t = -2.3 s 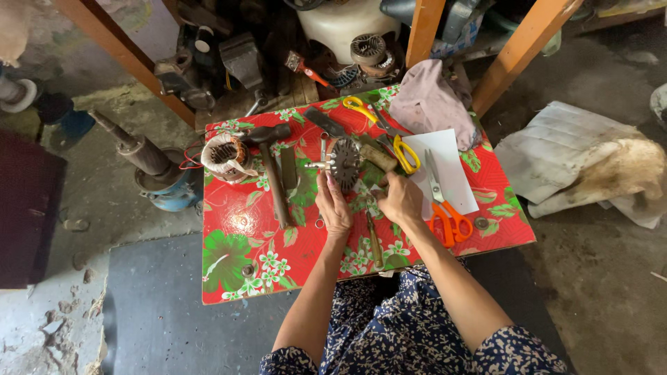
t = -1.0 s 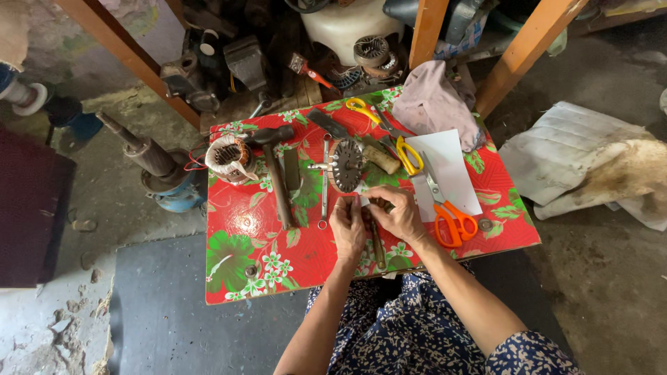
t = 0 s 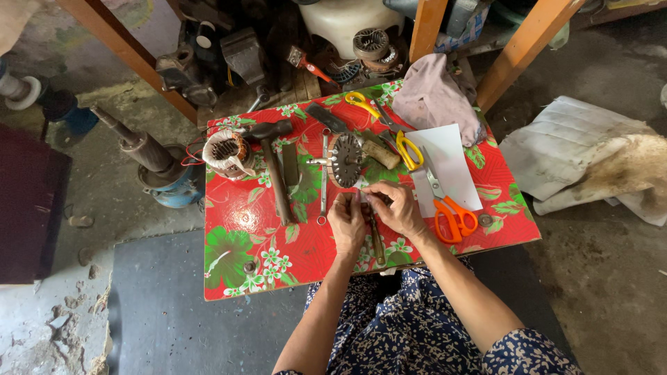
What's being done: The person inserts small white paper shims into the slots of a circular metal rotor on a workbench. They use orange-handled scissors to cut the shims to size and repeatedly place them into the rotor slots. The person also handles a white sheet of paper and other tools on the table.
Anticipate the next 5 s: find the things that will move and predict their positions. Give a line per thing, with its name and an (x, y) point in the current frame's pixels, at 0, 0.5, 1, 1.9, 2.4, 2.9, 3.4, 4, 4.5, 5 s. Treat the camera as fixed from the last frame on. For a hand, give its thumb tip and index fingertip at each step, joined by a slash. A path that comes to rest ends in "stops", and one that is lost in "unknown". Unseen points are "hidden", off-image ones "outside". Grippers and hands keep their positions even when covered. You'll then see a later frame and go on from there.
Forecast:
small white paper shim: (363, 196) (362, 197) (363, 194) (371, 175) (335, 160) (331, 159) (330, 159) (331, 160) stops
left hand: (357, 193)/(361, 203) (357, 193)/(361, 204) (346, 193)/(346, 194) (345, 169)/(340, 177) (351, 172)/(332, 166) (351, 175)/(328, 163) (350, 174)/(328, 164) (351, 176)/(332, 165) (347, 174)/(336, 163) (352, 175)/(336, 169)
right hand: (368, 197)/(366, 189) (368, 200)/(366, 194) (369, 193)/(369, 190) (377, 175)/(375, 172) (346, 159)/(344, 158) (341, 159)/(339, 158) (339, 160)/(338, 157) (339, 162)/(338, 158) (343, 173)/(341, 154) (343, 178)/(343, 157)

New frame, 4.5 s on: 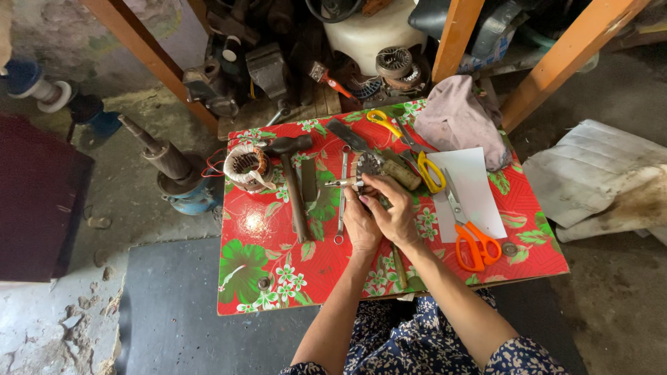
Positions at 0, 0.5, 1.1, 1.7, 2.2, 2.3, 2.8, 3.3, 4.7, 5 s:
left hand: (368, 195)/(358, 184) (373, 196)/(357, 189) (372, 196)/(351, 184) (372, 195)/(348, 178) (371, 195)/(347, 178) (371, 195)/(344, 177) (380, 194)/(351, 178) (380, 195)/(366, 189) (379, 198)/(363, 190) (384, 200)/(366, 190)
right hand: (366, 196)/(365, 177) (366, 201)/(367, 180) (366, 200)/(365, 181) (367, 200)/(365, 181) (368, 200)/(365, 181) (371, 199)/(367, 179) (382, 192)/(375, 178) (410, 230)/(407, 218) (406, 238)/(408, 229) (411, 237)/(405, 226)

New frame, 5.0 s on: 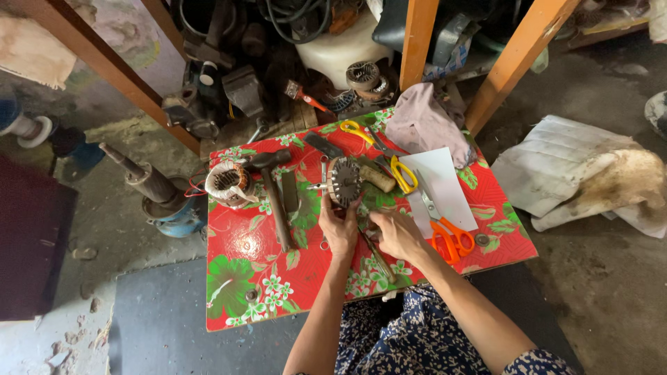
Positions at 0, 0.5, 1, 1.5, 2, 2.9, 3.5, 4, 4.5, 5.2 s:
small white paper shim: hidden hidden hidden hidden (374, 206) (366, 212) (364, 211) (355, 191) (327, 184) (327, 184)
left hand: (356, 201)/(339, 193) (328, 205)/(331, 197) (334, 222)/(325, 206) (372, 227)/(369, 215) (369, 215)/(370, 205) (361, 208)/(364, 215) (363, 208)/(365, 218) (344, 202)/(317, 195) (342, 198)/(336, 202) (342, 201)/(329, 196)
right hand: (387, 235)/(380, 225) (385, 238)/(377, 225) (384, 226)/(383, 218) (382, 221)/(385, 215) (379, 207)/(377, 201) (371, 221)/(368, 207) (377, 217)/(371, 210) (361, 194)/(357, 190) (337, 182)/(334, 181) (336, 180)/(334, 177)

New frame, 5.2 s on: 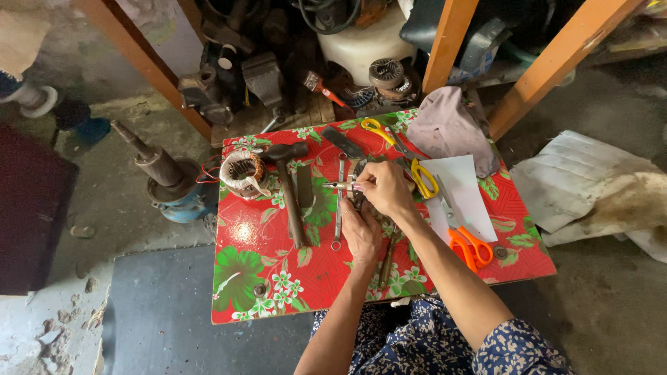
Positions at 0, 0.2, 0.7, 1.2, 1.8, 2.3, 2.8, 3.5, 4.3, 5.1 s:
left hand: (364, 204)/(351, 198) (365, 204)/(350, 197) (361, 207)/(355, 201) (366, 202)/(358, 204) (365, 207)/(359, 201) (367, 203)/(360, 198) (360, 201)/(341, 181) (361, 203)/(344, 184) stops
right hand: (362, 182)/(360, 179) (360, 182)/(358, 180) (364, 188)/(358, 187) (362, 187)/(363, 180) (359, 185)/(360, 186) (362, 184)/(360, 180) (360, 204)/(361, 181) (359, 211)/(360, 181) stops

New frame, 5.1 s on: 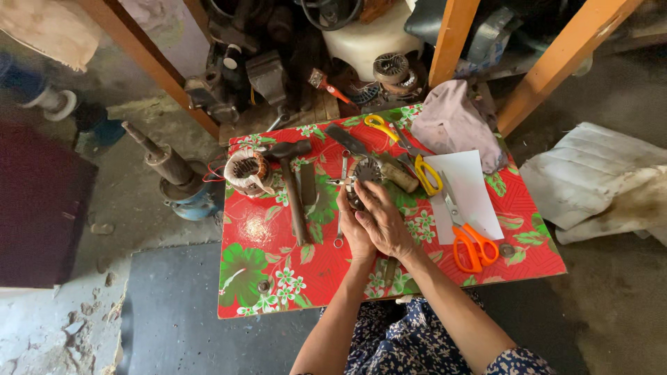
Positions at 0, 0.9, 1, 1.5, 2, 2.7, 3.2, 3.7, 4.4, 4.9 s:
slotted circular metal rotor: (364, 178) (367, 181) (367, 181) (367, 181) (366, 185) (372, 183) (369, 185) (355, 195) stops
left hand: (361, 201)/(345, 184) (362, 203)/(345, 183) (360, 204)/(346, 184) (355, 203)/(345, 183) (365, 208)/(337, 185) (363, 198)/(355, 188) (356, 214)/(338, 191) (356, 219)/(332, 200) (360, 228)/(346, 226) (361, 229)/(352, 221)
right hand: (357, 212)/(357, 182) (361, 210)/(358, 184) (360, 210)/(358, 184) (360, 212)/(359, 185) (414, 189)/(403, 174) (415, 187)/(412, 177) (415, 188)/(412, 177) (415, 186)/(411, 176) (463, 183)/(480, 171) (377, 214)/(383, 200)

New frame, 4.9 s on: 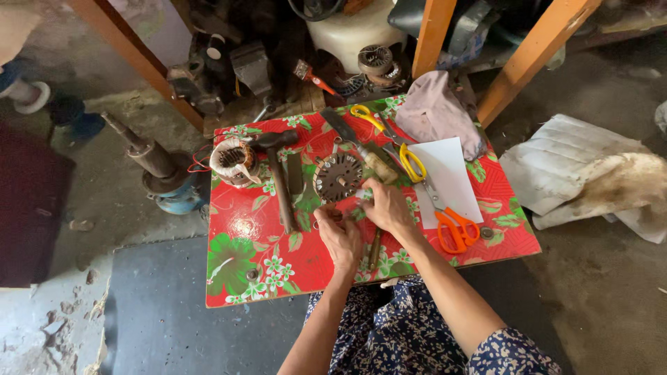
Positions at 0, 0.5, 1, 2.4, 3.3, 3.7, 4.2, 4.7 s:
white paper sheet: (445, 182) (445, 182) (445, 182) (442, 155) (415, 168) (413, 164) (422, 165) (421, 161)
small white paper shim: (363, 194) (356, 200) (371, 210) hidden hidden hidden hidden hidden
left hand: (344, 216)/(335, 209) (339, 216)/(312, 201) (364, 216)/(363, 209) (370, 207)/(369, 212) (374, 199)/(373, 202) (373, 200)/(371, 200) (374, 194)/(372, 195) (374, 194)/(375, 197)
right hand: (360, 202)/(365, 188) (359, 203)/(362, 195) (376, 210)/(378, 208) (457, 140)/(468, 144) (433, 173)/(435, 167) (394, 191)/(407, 178) (392, 189)/(396, 185) (388, 191)/(396, 179)

